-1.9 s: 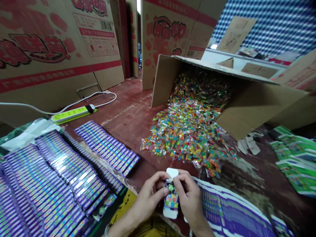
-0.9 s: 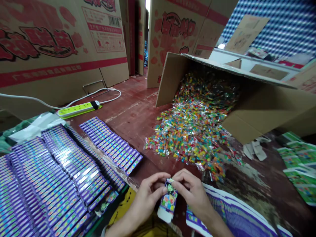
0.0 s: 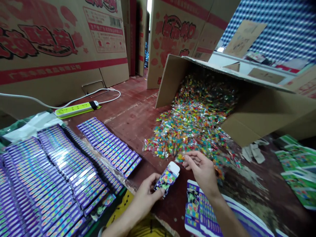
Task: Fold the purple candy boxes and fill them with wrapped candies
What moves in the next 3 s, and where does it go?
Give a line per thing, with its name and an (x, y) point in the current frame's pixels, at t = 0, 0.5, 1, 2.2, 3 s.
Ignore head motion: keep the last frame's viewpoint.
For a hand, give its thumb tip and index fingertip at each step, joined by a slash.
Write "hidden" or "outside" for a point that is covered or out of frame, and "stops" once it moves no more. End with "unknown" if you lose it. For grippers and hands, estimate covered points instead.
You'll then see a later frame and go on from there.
purple candy box: (166, 180) (171, 181) (171, 180) (169, 197) (138, 174)
colorful wrapped candy: (181, 159) (176, 167) hidden hidden hidden
left hand: (167, 191)/(167, 184) (172, 194)/(170, 182) (172, 188)/(164, 164) (170, 196)/(168, 177) (116, 161)/(116, 155)
right hand: (186, 156)/(185, 157) (183, 166)/(182, 167) (177, 179)/(177, 168) (171, 177)/(176, 183) (131, 185)/(144, 153)

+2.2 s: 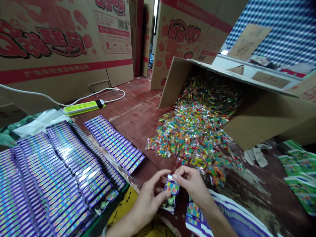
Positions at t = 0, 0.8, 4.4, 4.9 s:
purple candy box: (171, 194) (141, 171) (139, 168) (139, 168)
purple candy box: (192, 212) (192, 212) hidden (172, 198)
left hand: (172, 193)/(170, 175) (122, 157)/(121, 151) (179, 194)/(177, 180) (175, 189)/(171, 178)
right hand: (174, 175)/(178, 181) (134, 181)/(148, 151) unknown

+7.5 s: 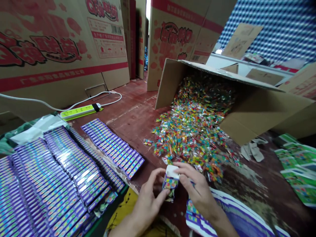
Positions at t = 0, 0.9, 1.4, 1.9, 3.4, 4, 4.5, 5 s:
purple candy box: (170, 184) (169, 194) (167, 196) (154, 180) (140, 172) stops
purple candy box: (192, 211) (192, 211) (192, 211) (192, 211) (193, 188) (176, 188) (173, 188) (171, 197)
left hand: (169, 190)/(167, 174) (170, 194)/(166, 180) (169, 194)/(167, 180) (131, 170)/(129, 154) (195, 207)/(189, 176) (181, 191)/(185, 195) (172, 187)/(168, 170) (174, 194)/(168, 182)
right hand: (181, 177)/(175, 177) (171, 181)/(174, 180) (172, 194)/(170, 181) (153, 192)/(162, 158) (196, 174)/(193, 178) (185, 188)/(185, 182) (180, 183)/(180, 172) (179, 181)/(180, 181)

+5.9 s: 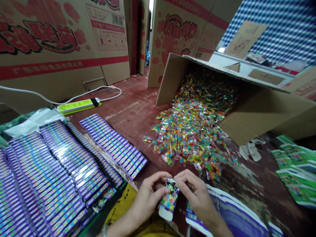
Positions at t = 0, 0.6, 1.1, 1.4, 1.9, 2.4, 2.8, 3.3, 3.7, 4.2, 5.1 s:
purple candy box: (169, 198) (165, 195) (169, 181) (169, 179) (171, 192) (170, 191) (169, 192) (158, 181) (141, 175) (143, 173) (143, 173)
purple candy box: (192, 212) (192, 212) (192, 212) (192, 212) (192, 212) (192, 212) (192, 212) (192, 212) (192, 212) (192, 212) (194, 198)
colorful wrapped candy: (168, 160) (166, 157) (173, 167) hidden hidden hidden hidden hidden hidden hidden hidden
left hand: (171, 191)/(172, 179) (164, 208)/(167, 189) (168, 192)/(170, 182) (169, 186)/(168, 176) (173, 192)/(169, 180) (170, 192)/(165, 176) (169, 192)/(169, 175) (146, 168)/(145, 153) (123, 158)/(121, 150) (184, 218)/(178, 200) (199, 219)/(192, 178)
right hand: (176, 186)/(177, 188) (166, 159)/(165, 158) (179, 164)/(178, 166) (179, 172)/(174, 168) (176, 179)/(177, 181) (171, 177)/(175, 177) (173, 174)/(174, 183) (158, 194)/(164, 164) (131, 183)/(146, 153) (194, 171)/(191, 171) (196, 176)/(199, 181)

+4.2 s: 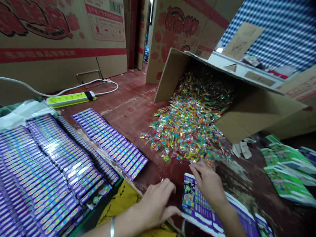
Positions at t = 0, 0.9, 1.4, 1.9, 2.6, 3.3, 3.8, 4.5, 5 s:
purple candy box: (189, 194) (191, 188) (183, 189) (173, 179) (172, 194) (173, 194) (169, 198) (168, 179) (174, 178)
colorful wrapped candy: hidden hidden hidden hidden hidden hidden hidden (188, 163) (177, 167)
left hand: (180, 212)/(174, 195) (194, 212)/(188, 174) (186, 207)/(189, 187) (176, 177)/(176, 174) (175, 191)/(173, 181) (173, 193)/(170, 178) (171, 192)/(167, 182) (170, 188)/(168, 183) (175, 190)/(173, 181)
right hand: (190, 167)/(187, 167) (192, 172)/(194, 177) (185, 195)/(182, 190) (179, 180)/(181, 186) (178, 180)/(177, 182) (175, 173)/(180, 180) (172, 164)/(171, 168) (191, 164)/(190, 159) (185, 169)/(181, 167)

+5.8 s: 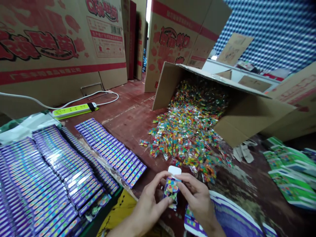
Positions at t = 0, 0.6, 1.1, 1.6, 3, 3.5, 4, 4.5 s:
purple candy box: (172, 191) (171, 194) (171, 195) (161, 191) (133, 178) (135, 178) (137, 180) (138, 179)
row of purple candy boxes: (110, 150) (110, 150) (110, 150) (110, 150) (113, 157) (117, 157) (110, 155) (112, 154)
left hand: (172, 200)/(170, 175) (171, 197)/(166, 178) (169, 202)/(171, 178) (158, 186)/(157, 166) (94, 123)/(92, 120) (96, 122)/(92, 120) (78, 151)/(67, 141) (95, 150)/(85, 141)
right hand: (179, 184)/(175, 178) (175, 181)/(177, 184) (175, 180)/(177, 187) (165, 201)/(168, 172) (135, 175)/(142, 184) (137, 173)/(141, 182) (143, 135)/(132, 133) (124, 137)/(112, 138)

